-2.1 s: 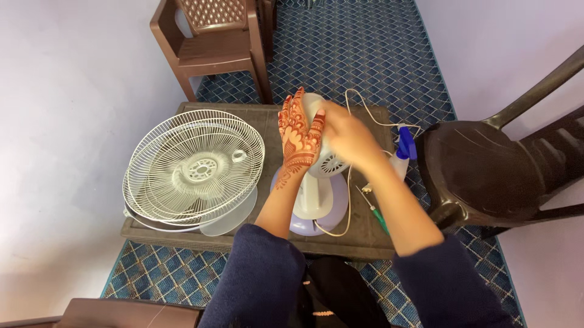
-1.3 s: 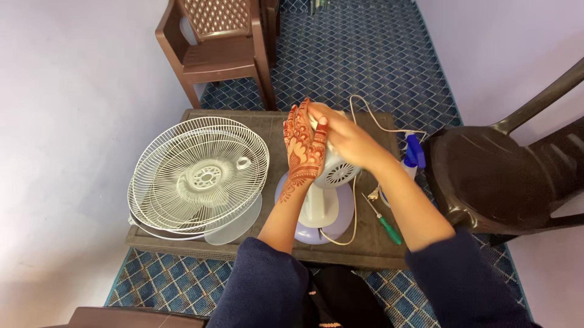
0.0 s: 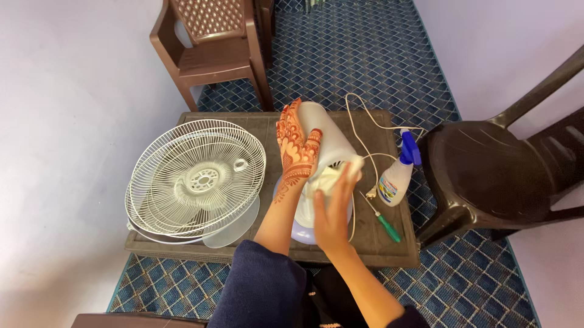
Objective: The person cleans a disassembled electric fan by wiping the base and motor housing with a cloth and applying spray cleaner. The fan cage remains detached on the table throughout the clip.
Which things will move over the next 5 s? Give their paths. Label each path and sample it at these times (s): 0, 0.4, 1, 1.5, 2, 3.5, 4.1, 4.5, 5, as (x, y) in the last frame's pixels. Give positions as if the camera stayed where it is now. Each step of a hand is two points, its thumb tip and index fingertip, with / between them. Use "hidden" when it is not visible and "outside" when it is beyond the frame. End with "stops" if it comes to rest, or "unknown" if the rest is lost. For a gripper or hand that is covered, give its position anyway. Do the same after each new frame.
white and lavender fan body: (327, 157) (327, 157) (314, 166) (314, 173) stops
pale yellow cloth: (328, 180) (327, 177) (345, 143) (333, 146) (310, 141) (323, 155) (347, 156) (335, 150) (324, 145)
left hand: (316, 128)/(302, 101) (314, 124)/(303, 98) (309, 125)/(303, 99) (302, 124)/(304, 102) (294, 115)/(305, 103) (319, 126)/(311, 108) (318, 126)/(309, 106) (320, 124)/(312, 103) (322, 132)/(317, 110)
right hand: (323, 184)/(350, 157) (302, 198)/(324, 169) (330, 160)/(340, 132) (325, 163)/(330, 137) (310, 141)/(307, 131) (337, 153)/(338, 129) (352, 149)/(343, 139) (341, 146)/(343, 124) (340, 143)/(340, 126)

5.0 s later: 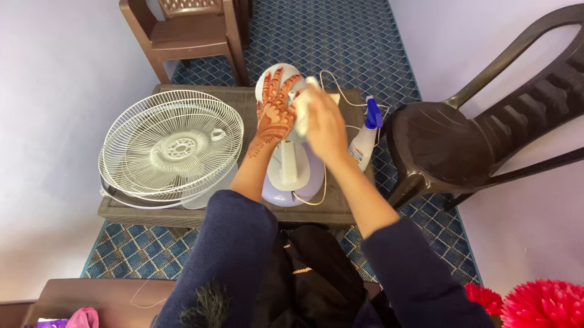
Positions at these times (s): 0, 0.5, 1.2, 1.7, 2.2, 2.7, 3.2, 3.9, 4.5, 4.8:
white and lavender fan body: (294, 137) (296, 136) (299, 136) (302, 134) (303, 124) (301, 137) (302, 136) (266, 150) (204, 182) (196, 188)
pale yellow cloth: (304, 108) (300, 88) (303, 88) (316, 139) (301, 137) (326, 122) (331, 133) (290, 150) (248, 192) (251, 178)
left hand: (302, 97)/(298, 77) (300, 100)/(292, 77) (300, 103)/(290, 81) (304, 102)/(298, 80) (306, 102)/(300, 79) (306, 102)/(298, 80) (305, 103)/(298, 80) (237, 148)/(227, 112) (124, 182)/(145, 180) (108, 187)/(130, 181)
right hand: (318, 105)/(318, 91) (312, 90)/(305, 92) (307, 81)/(301, 79) (308, 146)/(317, 138) (307, 145)/(310, 131) (317, 139)/(322, 133) (332, 133)/(336, 122) (289, 144)/(281, 129) (250, 183)/(245, 174) (251, 177)/(251, 173)

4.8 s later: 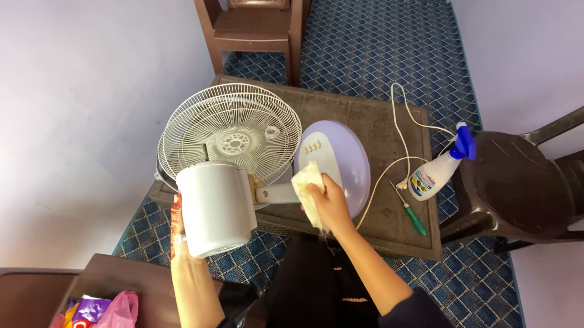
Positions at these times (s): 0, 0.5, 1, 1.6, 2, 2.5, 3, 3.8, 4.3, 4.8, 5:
white and lavender fan body: (255, 193) (234, 189) (250, 188) (251, 189) (251, 189) (249, 188) (249, 188) (233, 191) (236, 191) stops
pale yellow cloth: (308, 190) (252, 186) (302, 177) (302, 184) (308, 181) (307, 180) (307, 185) (277, 192) (254, 192) (252, 183) (254, 180)
left hand: (178, 183)/(192, 176) (166, 187)/(182, 178) (168, 185)/(184, 176) (169, 184)/(185, 174) (167, 185)/(183, 174) (168, 186)/(184, 175) (169, 185)/(186, 175) (170, 186)/(190, 176) stops
right hand: (310, 189)/(308, 183) (266, 198)/(258, 179) (298, 187)/(294, 169) (294, 213)/(294, 177) (310, 210)/(301, 175) (303, 205)/(299, 170) (305, 208)/(303, 173) (272, 209)/(260, 180) (263, 206)/(256, 190) (252, 198)/(248, 184) (254, 185)/(259, 178)

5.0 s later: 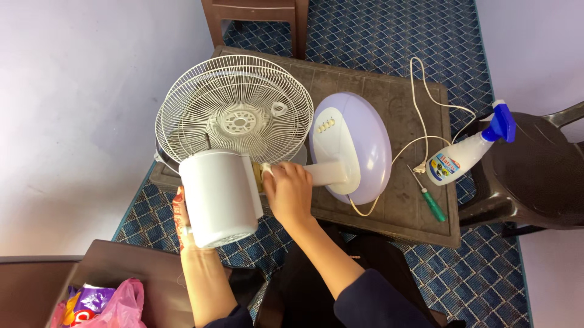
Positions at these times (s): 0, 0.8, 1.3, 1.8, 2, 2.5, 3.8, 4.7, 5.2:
white and lavender fan body: (250, 182) (248, 182) (249, 183) (264, 184) (273, 186) (335, 136) (342, 134) stops
pale yellow cloth: (266, 170) (264, 172) (270, 180) (343, 178) (362, 172) (394, 178) (367, 162) (376, 164) (384, 156)
left hand: (180, 181)/(200, 171) (181, 181)/(203, 169) (181, 182)/(204, 171) (184, 183)/(206, 173) (187, 182)/(207, 172) (289, 64)/(293, 76) (344, 214)/(322, 163) stops
right hand: (267, 176)/(271, 168) (262, 175)/(267, 164) (273, 175)/(279, 175) (351, 186)/(349, 175) (369, 182)/(371, 176) (390, 182)/(398, 180) (356, 178)/(358, 162) (352, 178)/(361, 157) (364, 175)/(378, 156)

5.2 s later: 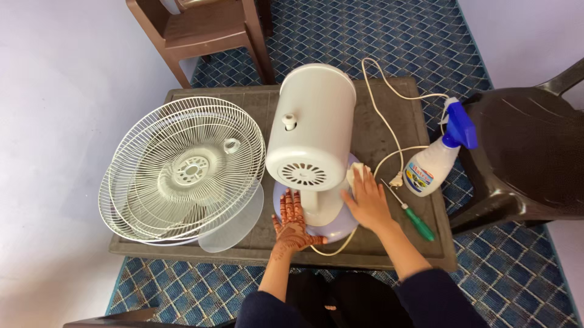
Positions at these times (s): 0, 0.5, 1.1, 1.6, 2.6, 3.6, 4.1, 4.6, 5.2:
white and lavender fan body: (310, 159) (311, 161) (309, 158) (319, 149) (325, 152) stops
pale yellow cloth: (358, 173) (347, 198) (336, 193) (324, 223) (283, 201) (326, 221) (330, 211) (354, 196) hidden
left hand: (327, 246)/(294, 191) (329, 245)/(295, 192) (329, 245)/(294, 192) (314, 242)/(294, 198) (287, 227)/(286, 209) (294, 242)/(299, 216) (299, 246)/(300, 215) stops
right hand: (338, 199)/(353, 173) (337, 225)/(347, 192) (330, 216)/(338, 187) (318, 253)/(318, 223) (272, 240)/(275, 205) (328, 236)/(322, 221) (338, 209)/(342, 199) (357, 199)/(357, 187) (339, 176)/(343, 163)

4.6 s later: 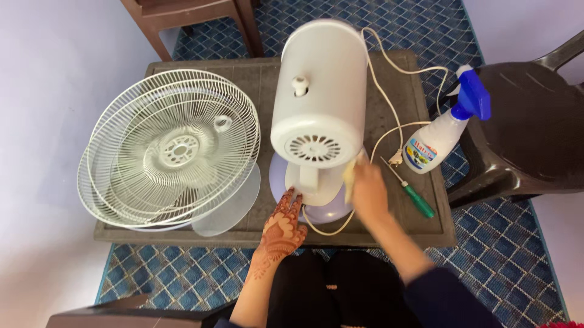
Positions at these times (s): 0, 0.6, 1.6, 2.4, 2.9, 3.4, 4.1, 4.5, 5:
white and lavender fan body: (318, 132) (321, 131) (318, 135) (306, 130) (298, 134) (301, 132) (303, 131) stops
pale yellow cloth: (352, 175) hidden (328, 200) (364, 201) (363, 218) (363, 218) (363, 218) (363, 218) (356, 217)
spray bottle with blue trigger: (439, 134) (439, 134) (439, 134) (439, 134) (431, 137) (435, 172) (441, 128) stops
left hand: (301, 227)/(298, 193) (300, 227)/(300, 192) (298, 225)/(299, 193) (305, 217)/(298, 187) (323, 217)/(289, 177) (321, 219)/(290, 177) (322, 220)/(293, 177) (323, 220)/(293, 177) (326, 217)/(291, 176)
right hand: (357, 177)/(357, 165) (338, 154)/(342, 140) (334, 196)/(338, 172) (367, 210)/(370, 192) (425, 130)/(425, 98) (411, 192)/(390, 179) (438, 127)/(431, 89) (434, 119)/(453, 84) (355, 224)/(360, 200)

